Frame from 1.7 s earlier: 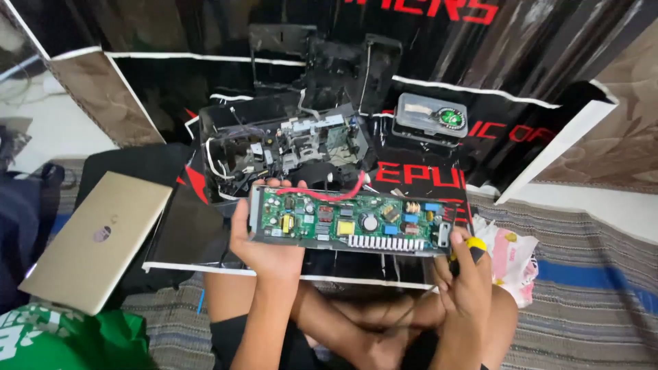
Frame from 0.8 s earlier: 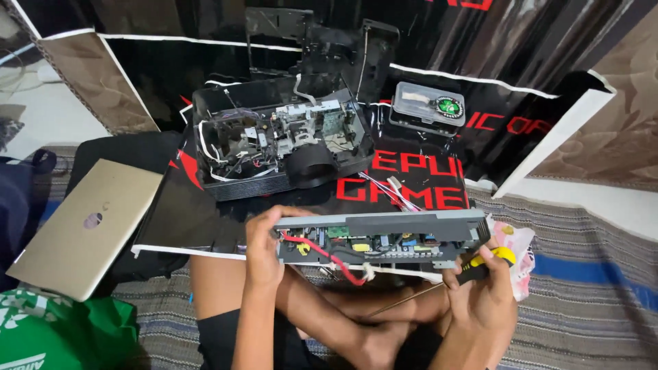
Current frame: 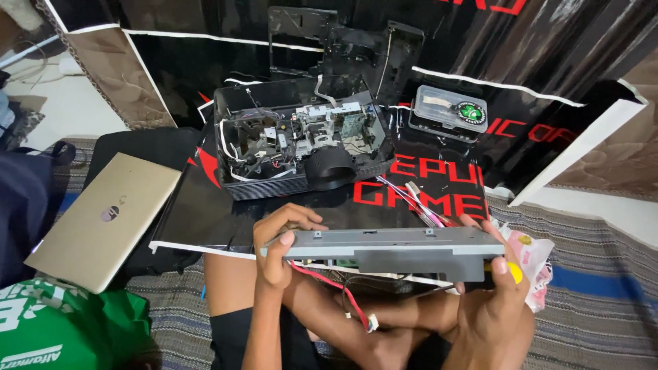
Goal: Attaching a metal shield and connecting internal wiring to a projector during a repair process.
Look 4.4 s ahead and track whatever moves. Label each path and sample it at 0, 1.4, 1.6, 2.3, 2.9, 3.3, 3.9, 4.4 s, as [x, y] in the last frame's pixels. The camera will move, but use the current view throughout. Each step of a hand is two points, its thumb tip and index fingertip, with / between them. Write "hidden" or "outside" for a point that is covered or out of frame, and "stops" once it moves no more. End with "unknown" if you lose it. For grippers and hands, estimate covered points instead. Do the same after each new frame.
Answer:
power supply board in metal shield: [385, 253] [346, 219] [339, 192] [337, 194] [299, 182] [284, 159] [286, 124] [307, 160]
yellow and black screwdriver: [504, 273] [512, 234] [481, 195] [451, 204] [411, 182] [406, 186] stops
left hand: [291, 235]/[315, 231] [253, 214]/[256, 217] [243, 190]/[257, 195] [251, 155]/[287, 169] [206, 161]/[243, 172] [189, 146]/[229, 158] [189, 76]/[225, 95] [281, 50]/[292, 87]
right hand: [500, 262]/[483, 224] [472, 217]/[464, 203] [457, 185]/[448, 158] [429, 179]/[417, 189] [408, 147]/[414, 140] [381, 115]/[357, 124] [396, 94]/[375, 97] [311, 103]/[294, 134]

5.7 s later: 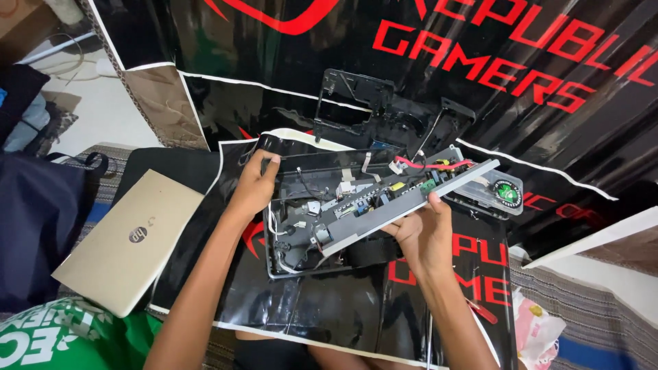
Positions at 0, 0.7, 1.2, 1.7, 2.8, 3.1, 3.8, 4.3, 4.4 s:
power supply board in metal shield: [401, 203] [390, 150] [334, 116] [332, 143] [323, 165] [326, 167] [336, 158] [339, 163] [338, 165]
left hand: [274, 161]/[281, 164] [273, 157]/[272, 147] [262, 142]/[248, 91] [365, 206]/[348, 180] [263, 182]/[277, 156] [272, 176]/[282, 163] [274, 163]/[278, 157] stops
right hand: [436, 192]/[403, 184] [409, 113]/[382, 122] [328, 106]/[321, 112] [317, 135]/[311, 144] [325, 166]/[322, 162] [327, 156]/[323, 159] [396, 164]/[393, 150] [405, 154]/[403, 149] [403, 156]/[403, 149]

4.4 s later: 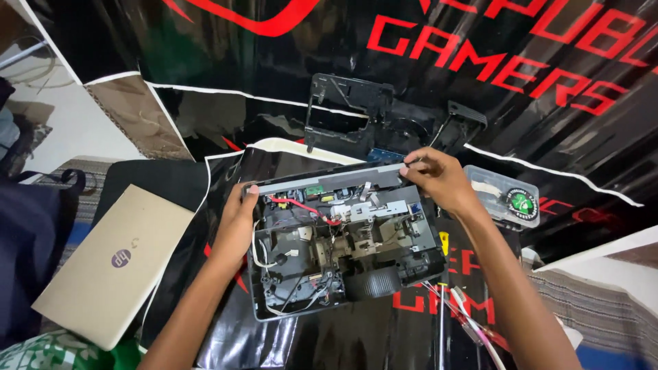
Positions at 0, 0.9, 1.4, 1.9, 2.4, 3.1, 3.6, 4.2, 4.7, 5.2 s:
power supply board in metal shield: [331, 186] [306, 180] [278, 188] [299, 190] [305, 191] [294, 194] [297, 190] stops
red cable with white connector: [306, 208] [295, 205] [290, 205] [308, 210] [308, 210] [308, 210] [292, 203] stops
left hand: [254, 189]/[263, 186] [245, 191]/[259, 187] [249, 197]/[252, 176] [260, 195]/[259, 191] [254, 194]/[251, 194] [256, 196]/[255, 192] [276, 193]/[285, 183] stops
right hand: [404, 171]/[403, 163] [311, 221]/[319, 207] [302, 223]/[297, 223] [352, 192]/[344, 177] [361, 191]/[354, 178] [322, 194]/[327, 185] [304, 207]/[301, 212] [305, 202]/[301, 202] [302, 201]/[298, 201] [299, 196]/[297, 204]

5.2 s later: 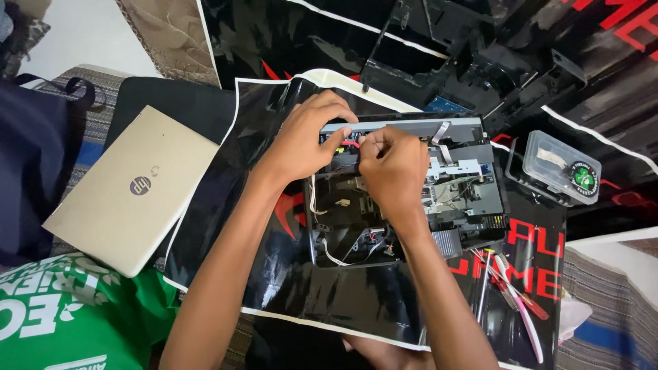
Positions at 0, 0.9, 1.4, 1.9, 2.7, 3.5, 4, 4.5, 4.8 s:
red cable with white connector: [353, 144] [376, 157] [377, 150] [376, 144] [390, 148] [401, 172] [426, 163] [393, 152] [388, 158]
left hand: [347, 132]/[358, 125] [345, 129]/[358, 123] [336, 120]/[356, 116] [329, 124]/[337, 123] [401, 159]/[416, 146] [402, 166]/[418, 158] [424, 161]/[450, 141] [367, 161]/[380, 148] [365, 160]/[374, 148]
right hand: [366, 140]/[363, 149] [409, 174]/[414, 174] [421, 149]/[423, 146] [426, 131]/[424, 127] [419, 155]/[412, 147] [502, 170]/[487, 163] [455, 172]/[446, 160] [429, 148]/[416, 137] [428, 168]/[417, 157]

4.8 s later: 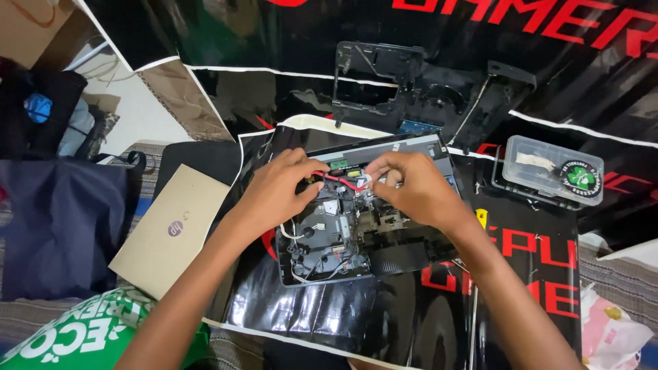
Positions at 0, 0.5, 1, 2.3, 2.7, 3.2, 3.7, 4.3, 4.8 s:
left hand: [317, 186]/[325, 174] [335, 189]/[338, 176] [322, 181]/[336, 165] [261, 165]/[263, 157] [262, 166]/[267, 158] [266, 163]/[271, 158] stops
right hand: [378, 185]/[367, 177] [374, 200]/[368, 191] [375, 172]/[368, 167] [370, 172]/[372, 174] [373, 172]/[377, 179] [367, 190]/[369, 199] [363, 192]/[381, 205] [369, 186]/[368, 194] [362, 189]/[365, 198]

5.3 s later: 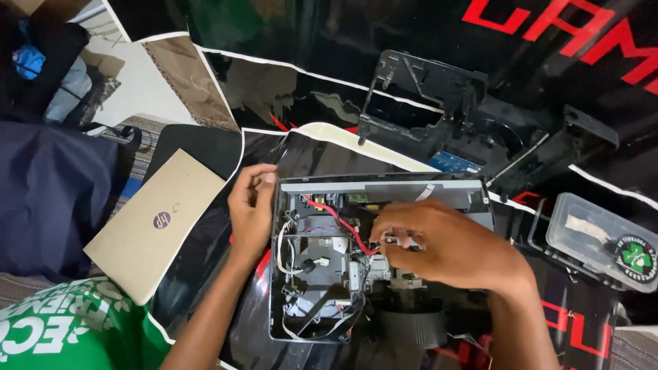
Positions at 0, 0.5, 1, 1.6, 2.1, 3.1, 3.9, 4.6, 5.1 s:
red cable with white connector: [347, 226] [372, 248] [364, 245] [354, 256] [364, 223] [381, 228] [379, 239] stops
left hand: [269, 175]/[276, 170] [361, 254]/[369, 246] [371, 253]/[373, 253] [363, 265]/[366, 271] [363, 232]/[379, 233] [371, 228]/[382, 237] [372, 225]/[387, 230] [371, 224]/[384, 226] [375, 240]/[383, 229]
right hand: [387, 247]/[376, 249] [396, 244]/[379, 243] [432, 249]/[420, 233] [462, 305]/[450, 290] [458, 290]/[441, 283] [395, 219]/[374, 218] [400, 229]/[384, 238] [401, 229]/[380, 236] [399, 230]/[378, 228]

